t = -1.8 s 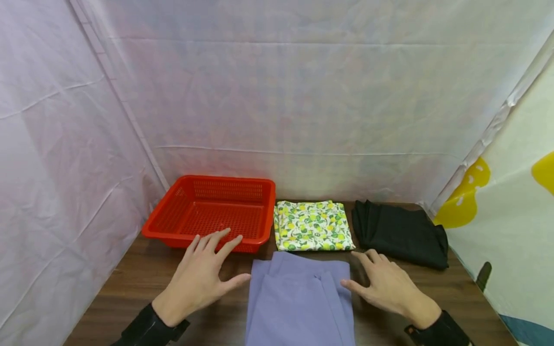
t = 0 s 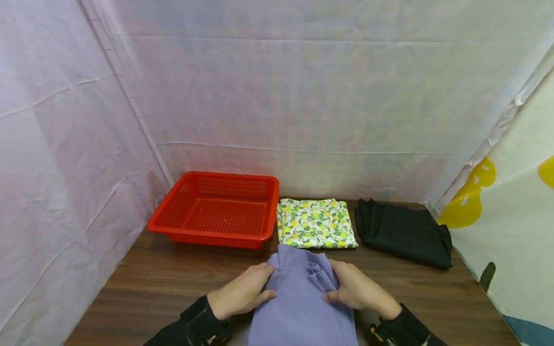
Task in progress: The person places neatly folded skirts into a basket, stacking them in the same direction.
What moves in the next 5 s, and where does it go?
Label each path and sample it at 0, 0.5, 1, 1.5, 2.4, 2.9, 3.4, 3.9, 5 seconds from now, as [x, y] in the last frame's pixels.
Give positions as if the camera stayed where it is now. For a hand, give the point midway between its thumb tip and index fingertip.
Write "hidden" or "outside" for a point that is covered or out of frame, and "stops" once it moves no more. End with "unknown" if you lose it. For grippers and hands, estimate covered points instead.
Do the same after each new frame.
folded lavender skirt: [302, 298] [305, 292] [308, 290] [311, 288] [311, 269] [305, 253] [295, 241] [284, 229] [248, 205]
left hand: [274, 288] [279, 282] [282, 274] [285, 278] [283, 256] [277, 239] [269, 227] [256, 216] [224, 193]
right hand: [317, 281] [320, 276] [323, 267] [325, 266] [330, 246] [326, 234] [317, 221] [305, 210] [272, 189]

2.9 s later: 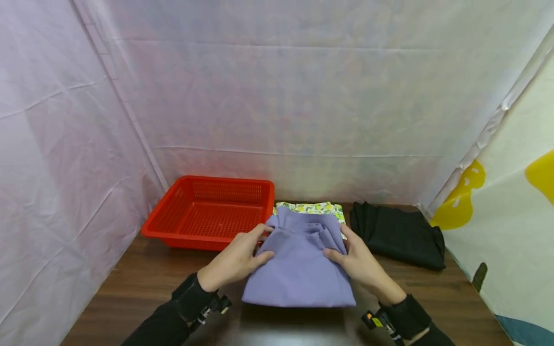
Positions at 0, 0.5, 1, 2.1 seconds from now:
folded lavender skirt: [301, 256] [291, 244] [280, 232] [244, 209]
left hand: [273, 242] [265, 230] [252, 219] [220, 197]
right hand: [322, 236] [312, 224] [301, 213] [268, 192]

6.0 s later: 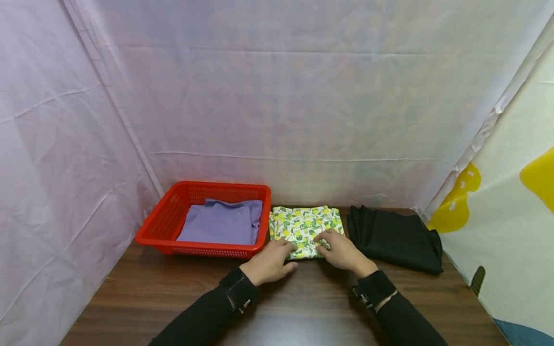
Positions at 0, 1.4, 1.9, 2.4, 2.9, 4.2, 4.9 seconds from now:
folded lemon-print skirt: [306, 232] [308, 267] [307, 278] stops
left hand: [295, 256] [288, 293] [286, 300] [277, 283] [271, 275] [280, 274] [283, 284]
right hand: [313, 244] [319, 262] [319, 271] [321, 262] [332, 254] [320, 256] [322, 265]

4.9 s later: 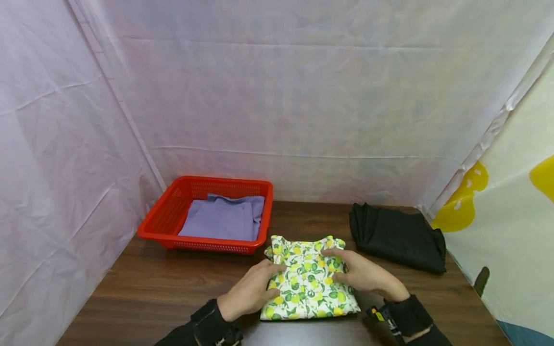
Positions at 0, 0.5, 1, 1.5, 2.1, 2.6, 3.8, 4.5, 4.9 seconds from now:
folded lemon-print skirt: [309, 279] [313, 276] [313, 270] [314, 260] [309, 251] [304, 243] [272, 219] [244, 207] [228, 208]
left hand: [283, 281] [287, 277] [288, 268] [287, 257] [282, 247] [276, 238] [245, 212] [217, 200] [204, 200]
right hand: [322, 263] [324, 260] [327, 255] [331, 243] [330, 234] [325, 227] [292, 204] [263, 197] [248, 200]

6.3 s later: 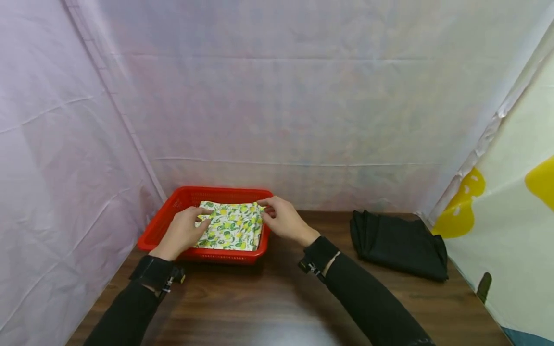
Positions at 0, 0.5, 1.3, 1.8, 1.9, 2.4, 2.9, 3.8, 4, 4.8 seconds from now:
folded black skirt: [399, 244] [399, 244] [399, 244] [398, 244] [398, 244] [389, 248] [369, 255] [335, 271] [330, 274] [320, 277]
left hand: [211, 217] [229, 225] [269, 244] [298, 258] [303, 261] [319, 267] [333, 274] [305, 292] [297, 297] [284, 277]
right hand: [257, 210] [283, 217] [341, 229] [357, 238] [357, 238] [349, 242] [339, 246] [333, 250] [341, 252] [345, 259]

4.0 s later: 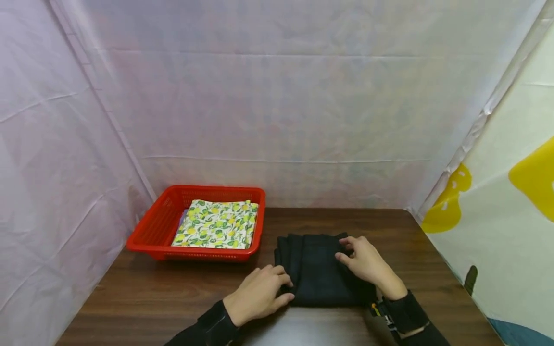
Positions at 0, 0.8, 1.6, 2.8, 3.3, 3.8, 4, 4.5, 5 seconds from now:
folded black skirt: [323, 270] [313, 273] [312, 275] [312, 273] [314, 268] [315, 259] [314, 255] [303, 239] [286, 226]
left hand: [291, 294] [278, 274] [285, 270] [289, 274] [291, 268] [291, 260] [289, 255] [279, 241] [262, 226]
right hand: [334, 249] [337, 256] [329, 258] [320, 260] [323, 255] [325, 248] [324, 244] [316, 228] [300, 213]

